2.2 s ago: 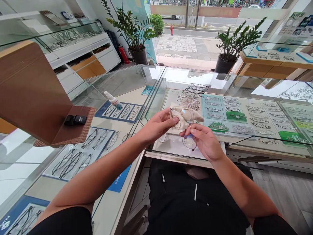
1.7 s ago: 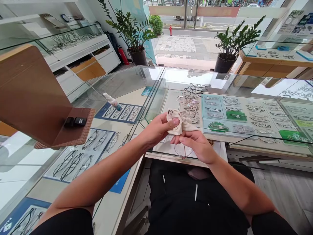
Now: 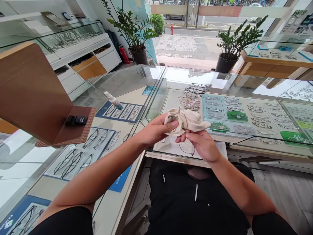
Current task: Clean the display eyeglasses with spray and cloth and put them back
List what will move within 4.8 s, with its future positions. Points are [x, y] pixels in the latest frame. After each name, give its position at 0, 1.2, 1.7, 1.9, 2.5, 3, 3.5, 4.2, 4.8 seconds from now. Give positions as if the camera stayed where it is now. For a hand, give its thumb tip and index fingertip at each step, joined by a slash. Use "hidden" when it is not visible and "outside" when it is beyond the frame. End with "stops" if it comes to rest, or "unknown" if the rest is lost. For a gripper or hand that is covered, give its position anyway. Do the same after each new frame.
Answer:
thin metal-framed eyeglasses: [185, 133] [191, 125] [190, 124] [193, 122] [189, 126] [190, 123] [189, 121] [189, 124] [188, 125]
cream cleaning cloth: [185, 121] [180, 126] [181, 128] [183, 133] [185, 139] [185, 136] [186, 136] [183, 135] [182, 133]
left hand: [183, 125]/[181, 134] [184, 122]/[179, 132] [181, 123]/[180, 134] [184, 128]/[179, 139] [185, 136]/[182, 144] [189, 136]/[185, 137] [188, 138]/[185, 137] [189, 135]/[188, 135] [187, 127]/[191, 129]
right hand: [185, 134]/[181, 142] [194, 125]/[189, 130] [193, 124]/[188, 131] [197, 121]/[192, 127] [188, 128]/[183, 136] [190, 125]/[184, 129] [189, 126]/[183, 131] [190, 126]/[182, 126] [188, 125]/[181, 123]

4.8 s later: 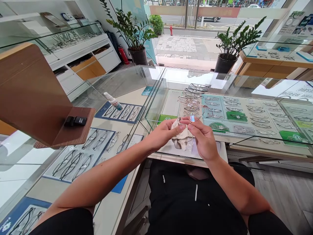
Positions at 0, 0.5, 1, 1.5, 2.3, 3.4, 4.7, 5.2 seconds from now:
thin metal-framed eyeglasses: [188, 125] [188, 124] [190, 122] [189, 122] [194, 119] [188, 125] [183, 127] [182, 120]
cream cleaning cloth: [181, 134] [180, 132] [183, 132] [182, 131] [174, 123] [155, 105] [150, 106] [150, 106]
left hand: [187, 127]/[191, 129] [188, 131]/[193, 122] [189, 132]/[193, 125] [186, 125]/[193, 123] [179, 114]/[177, 120] [161, 108]/[158, 103] [183, 131]/[183, 113] [181, 122]/[177, 104]
right hand: [188, 126]/[181, 123] [189, 124]/[183, 122] [189, 124]/[184, 122] [189, 122]/[184, 121] [198, 117]/[193, 118] [193, 123]/[187, 129] [187, 129]/[183, 136] [192, 122]/[189, 124]

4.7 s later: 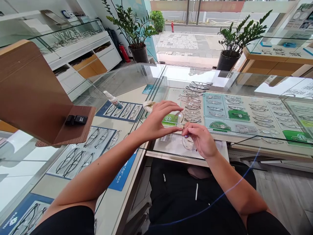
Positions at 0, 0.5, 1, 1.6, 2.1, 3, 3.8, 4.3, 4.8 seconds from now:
thin metal-framed eyeglasses: [184, 127] [183, 119] [183, 119] [182, 118] [182, 118] [183, 121] [185, 125] stops
left hand: [183, 131]/[184, 112] [181, 122]/[178, 102] [183, 125]/[178, 103] [182, 123]/[177, 102] [183, 126]/[177, 102] [184, 124]/[178, 103] [184, 127]/[184, 107] [182, 123]/[177, 121] [187, 127]/[184, 133]
right hand: [188, 128]/[184, 136] [193, 122]/[190, 123] [196, 121]/[194, 123] [196, 122]/[193, 124] [195, 122]/[193, 127] [196, 124]/[198, 125] [186, 125]/[185, 127] [189, 123]/[188, 124] [188, 123]/[187, 125]

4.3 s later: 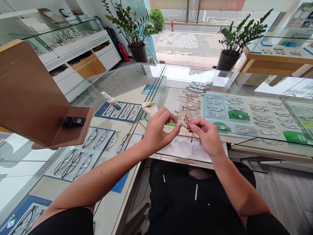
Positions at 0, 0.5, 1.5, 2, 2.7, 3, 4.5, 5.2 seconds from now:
thin metal-framed eyeglasses: [187, 125] [186, 127] [185, 129] [185, 127] [183, 127] [184, 126] [192, 127] [193, 124]
small white spray bottle: [111, 101] [111, 101] [111, 101] [111, 101] [111, 101] [111, 101] hidden [149, 128]
left hand: [182, 126]/[176, 123] [187, 129]/[183, 135] [187, 127]/[185, 131] [186, 127]/[183, 130] [183, 124]/[179, 128] [183, 123]/[178, 126] [116, 83]/[83, 75] [157, 101]/[168, 125]

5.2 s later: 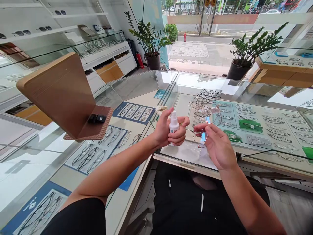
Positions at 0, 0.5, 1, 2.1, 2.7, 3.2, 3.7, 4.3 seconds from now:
thin metal-framed eyeglasses: [206, 129] [200, 130] [201, 131] [206, 131] [194, 134] stops
cream cleaning cloth: [160, 110] [160, 110] [160, 110] [166, 116] [186, 117] [192, 125] [202, 126] [203, 124]
small white spray bottle: [174, 127] [184, 131] [138, 96] [135, 101] stops
left hand: [175, 105]/[183, 127] [193, 129]/[184, 131] [144, 97]/[140, 94] [169, 119]/[164, 119] [186, 109]/[179, 114] [195, 122]/[191, 122] [196, 125]/[192, 130] [196, 122]/[196, 123]
right hand: [206, 127]/[198, 128] [201, 125]/[194, 126] [205, 124]/[198, 126] [209, 125]/[203, 127] [193, 131]/[186, 134] [191, 132]/[186, 135] [190, 134]/[185, 139] [194, 131]/[189, 133]

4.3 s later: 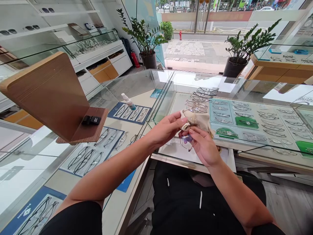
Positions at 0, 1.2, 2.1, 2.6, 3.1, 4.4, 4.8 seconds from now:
thin metal-framed eyeglasses: [188, 132] [183, 137] [187, 138] [198, 131] [211, 124] [207, 126] [210, 122]
cream cleaning cloth: [196, 122] [193, 127] [195, 129] [189, 120] [193, 120] [177, 114] [199, 124]
left hand: [191, 120]/[191, 121] [190, 119]/[184, 127] [189, 120]/[188, 129] [181, 108]/[187, 115] [183, 110]/[189, 116] [169, 103]/[172, 104] [197, 131]/[202, 130]
right hand: [189, 130]/[184, 132] [181, 137]/[173, 142] [184, 137]/[179, 146] [199, 130]/[192, 136] [211, 123]/[203, 126] [210, 124]/[201, 127] [201, 124]/[195, 119]

